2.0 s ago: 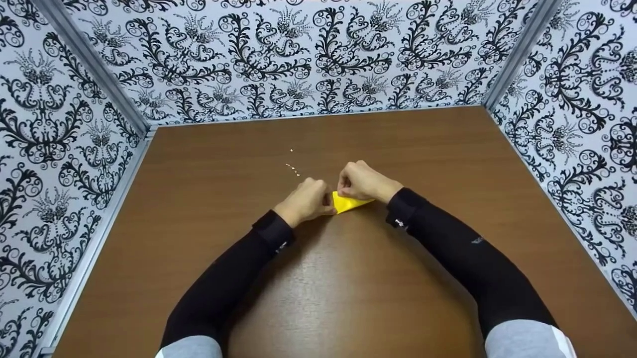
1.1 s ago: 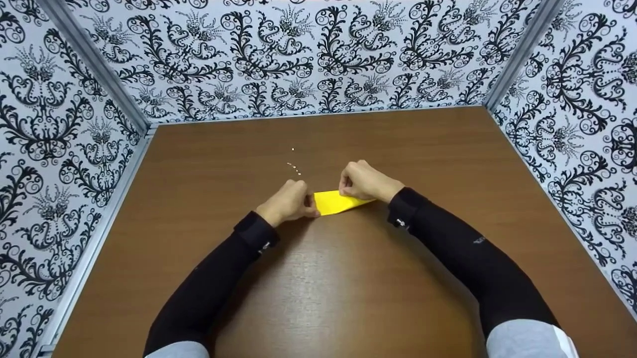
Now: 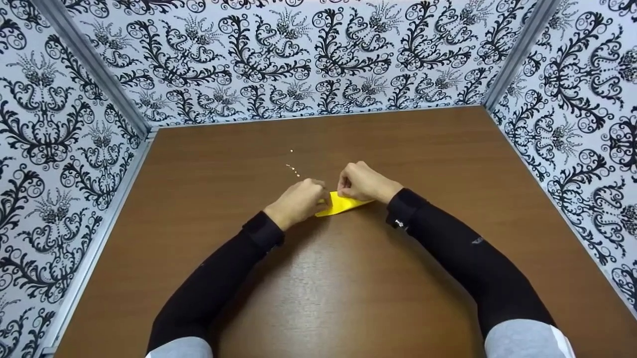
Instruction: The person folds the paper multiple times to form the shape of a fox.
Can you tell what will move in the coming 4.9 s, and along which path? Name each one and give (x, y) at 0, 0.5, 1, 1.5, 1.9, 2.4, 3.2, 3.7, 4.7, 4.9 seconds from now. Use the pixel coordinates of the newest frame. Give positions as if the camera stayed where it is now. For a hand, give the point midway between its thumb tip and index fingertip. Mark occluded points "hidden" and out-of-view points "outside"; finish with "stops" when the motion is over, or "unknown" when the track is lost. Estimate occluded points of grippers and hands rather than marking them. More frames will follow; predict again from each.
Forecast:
right hand: (342, 195) (343, 194) (340, 193) (343, 205) (341, 214) (342, 214) (360, 210) (372, 209) (381, 197) (383, 190)

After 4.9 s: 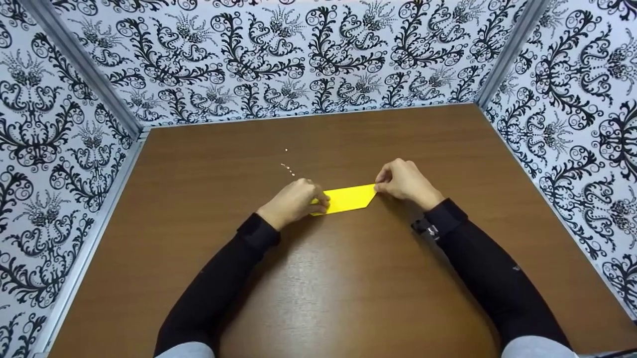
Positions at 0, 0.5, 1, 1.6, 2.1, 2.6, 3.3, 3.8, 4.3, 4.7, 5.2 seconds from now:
yellow origami paper: (342, 199) (344, 199) (344, 199) (344, 198) (343, 198) (342, 199) (342, 199) (341, 198) (340, 192) (339, 189) (341, 181)
left hand: (329, 212) (331, 211) (332, 211) (332, 211) (332, 211) (331, 212) (332, 211) (333, 207) (331, 195) (328, 185) (332, 184)
right hand: (378, 188) (378, 190) (378, 187) (377, 186) (370, 191) (363, 199) (359, 201) (365, 188) (369, 179) (369, 175) (371, 170)

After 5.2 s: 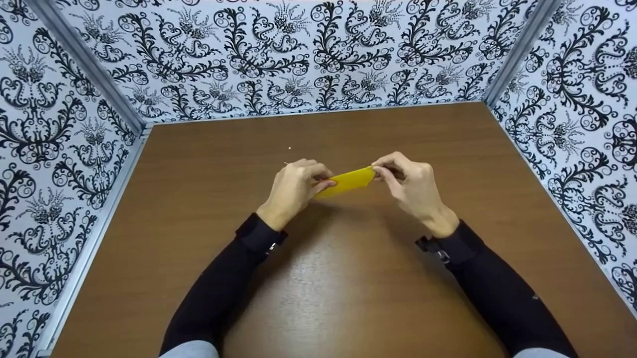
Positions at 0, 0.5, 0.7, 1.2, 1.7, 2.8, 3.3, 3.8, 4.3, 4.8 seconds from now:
yellow origami paper: (345, 182) (341, 178) (342, 176) (347, 172) (354, 179) (353, 178) (352, 176) (349, 173) (345, 167) (343, 167)
left hand: (336, 185) (334, 178) (336, 178) (341, 181) (348, 185) (349, 184) (346, 182) (343, 178) (339, 173) (337, 171)
right hand: (377, 171) (373, 165) (370, 168) (366, 171) (371, 169) (365, 177) (363, 180) (359, 186) (354, 192) (354, 194)

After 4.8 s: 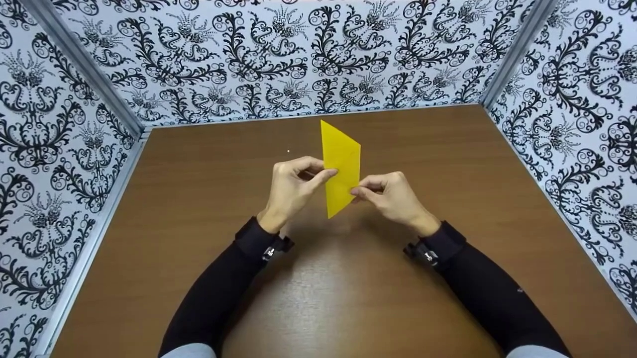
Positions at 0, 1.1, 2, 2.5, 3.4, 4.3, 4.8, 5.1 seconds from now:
yellow origami paper: (341, 169) (338, 165) (338, 185) (340, 200) (345, 202) (353, 201) stops
left hand: (336, 173) (331, 171) (332, 183) (336, 195) (335, 194) (341, 216) stops
right hand: (352, 196) (353, 188) (367, 169) (363, 177) (376, 183) (383, 188) (386, 192) (387, 192)

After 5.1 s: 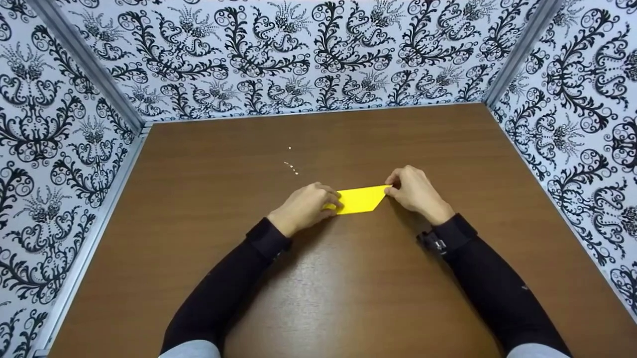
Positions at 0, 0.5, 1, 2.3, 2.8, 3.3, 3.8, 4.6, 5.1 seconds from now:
right hand: (388, 190) (385, 189) (382, 184) (374, 188) (368, 201) (366, 212) (361, 218) (356, 223) (356, 224)

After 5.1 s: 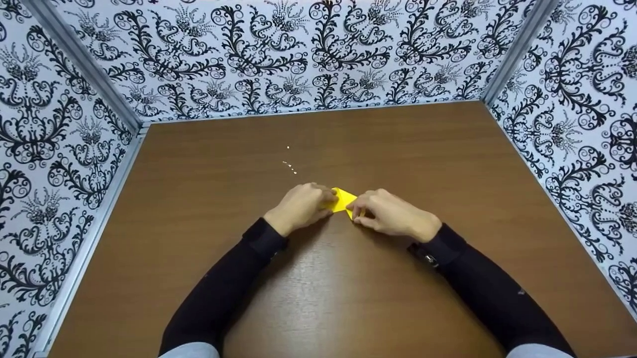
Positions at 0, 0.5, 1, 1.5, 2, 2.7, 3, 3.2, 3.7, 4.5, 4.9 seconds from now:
right hand: (355, 223) (355, 225) (355, 225) (355, 228) (359, 204) (351, 193) (350, 195) (350, 196) (348, 193) (356, 198) (362, 201)

